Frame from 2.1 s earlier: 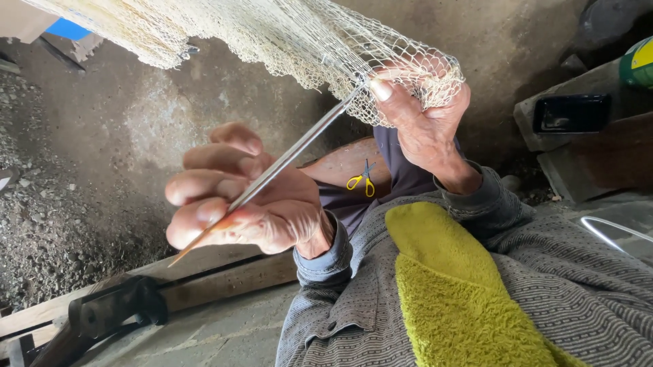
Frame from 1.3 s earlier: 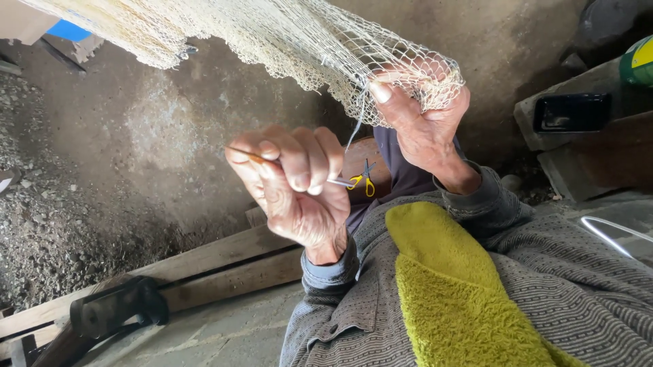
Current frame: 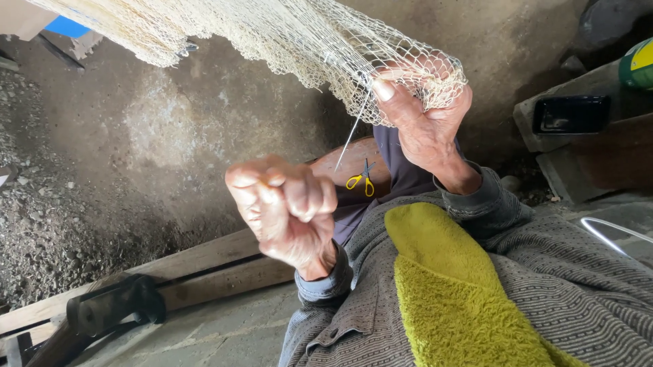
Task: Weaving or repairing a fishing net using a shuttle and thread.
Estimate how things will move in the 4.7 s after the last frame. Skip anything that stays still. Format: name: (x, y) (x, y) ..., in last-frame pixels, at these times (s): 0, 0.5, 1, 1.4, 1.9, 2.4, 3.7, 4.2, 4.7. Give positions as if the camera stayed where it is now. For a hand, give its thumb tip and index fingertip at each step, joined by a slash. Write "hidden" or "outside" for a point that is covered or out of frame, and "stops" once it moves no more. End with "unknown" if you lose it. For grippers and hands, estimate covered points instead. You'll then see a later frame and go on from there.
wooden netting shuttle with thread: (278, 186) (282, 172) (294, 162) (348, 124) (359, 105) stops
left hand: (265, 191)/(268, 185) (286, 175)/(283, 162) (292, 164)/(287, 156) (345, 135)/(339, 118) (352, 124)/(350, 98) (352, 121)/(349, 93) (350, 124)/(351, 94) (353, 121)/(352, 96) (356, 121)/(355, 97)

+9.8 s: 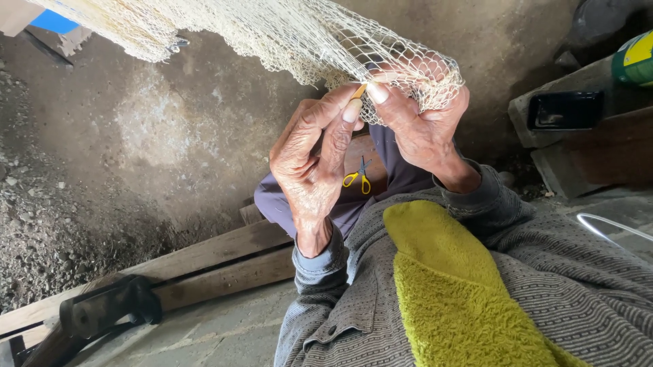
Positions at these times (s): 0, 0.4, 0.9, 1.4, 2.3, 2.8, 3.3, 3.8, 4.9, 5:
wooden netting shuttle with thread: (356, 96) (352, 99) (352, 97) (354, 97) (360, 120) (362, 118) (362, 107) (358, 106) (363, 105) (363, 104)
left hand: (355, 111)/(350, 89) (350, 114)/(348, 91) (352, 114)/(347, 91) (352, 115)/(347, 93) (357, 134)/(355, 113) (354, 137)/(350, 114) (358, 124)/(356, 100) (352, 124)/(352, 101) (358, 122)/(359, 97) (359, 122)/(358, 96)

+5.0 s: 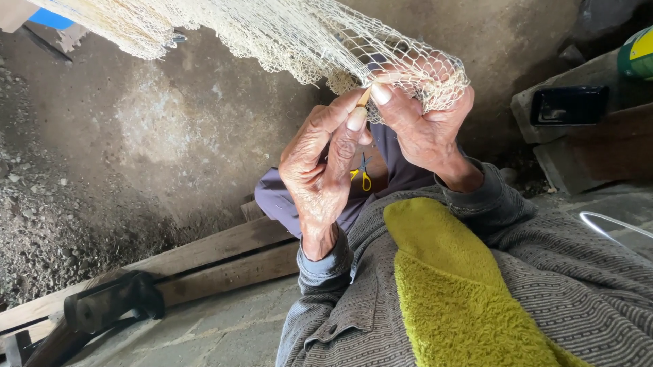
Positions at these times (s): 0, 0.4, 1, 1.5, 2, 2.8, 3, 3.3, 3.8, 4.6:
wooden netting shuttle with thread: (362, 102) (362, 100) (361, 100) (362, 101) (360, 99) (360, 96) (360, 99) (360, 103) (357, 116) (363, 104)
left hand: (358, 120)/(357, 93) (358, 120)/(358, 92) (357, 118)/(356, 90) (359, 118)/(357, 93) (357, 117)/(355, 92) (359, 116)/(356, 92) (359, 116)/(355, 94) (357, 118)/(352, 97) (354, 129)/(353, 113) (363, 123)/(360, 104)

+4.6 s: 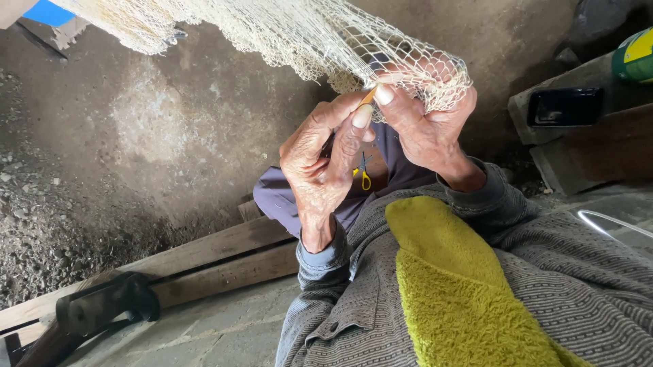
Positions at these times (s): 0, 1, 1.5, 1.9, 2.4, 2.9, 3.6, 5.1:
left hand: (366, 119)/(364, 100) (364, 117)/(360, 91) (365, 117)/(362, 88) (364, 116)/(361, 87) (363, 114)/(361, 91) (363, 113)/(361, 91) (363, 115)/(357, 91) (363, 111)/(362, 87)
right hand: (379, 92)/(378, 82) (379, 88)/(384, 76) stops

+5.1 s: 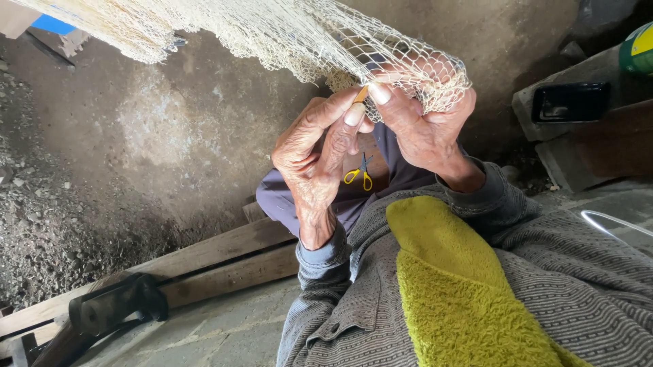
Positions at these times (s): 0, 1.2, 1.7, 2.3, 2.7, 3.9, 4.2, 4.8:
cream fishing net: (306, 39) (308, 38) (307, 39) (307, 40) (304, 45) (304, 54) stops
wooden netting shuttle with thread: (359, 98) (360, 95) (361, 95) (363, 100) (362, 115) (360, 124) (364, 137) (347, 161)
left hand: (358, 114)/(356, 90) (361, 112)/(358, 89) (359, 114)/(354, 90) (362, 111)/(352, 94) (359, 122)/(356, 108) (355, 131)/(356, 120) (367, 144)/(365, 126) (373, 148)/(363, 134)
right hand: (377, 86)/(381, 77) (373, 91)/(375, 79) (373, 93)/(372, 82) (374, 94)/(367, 90) (373, 97)/(375, 91) (371, 107)/(381, 121) (372, 106)/(380, 119) (373, 105)/(373, 105)

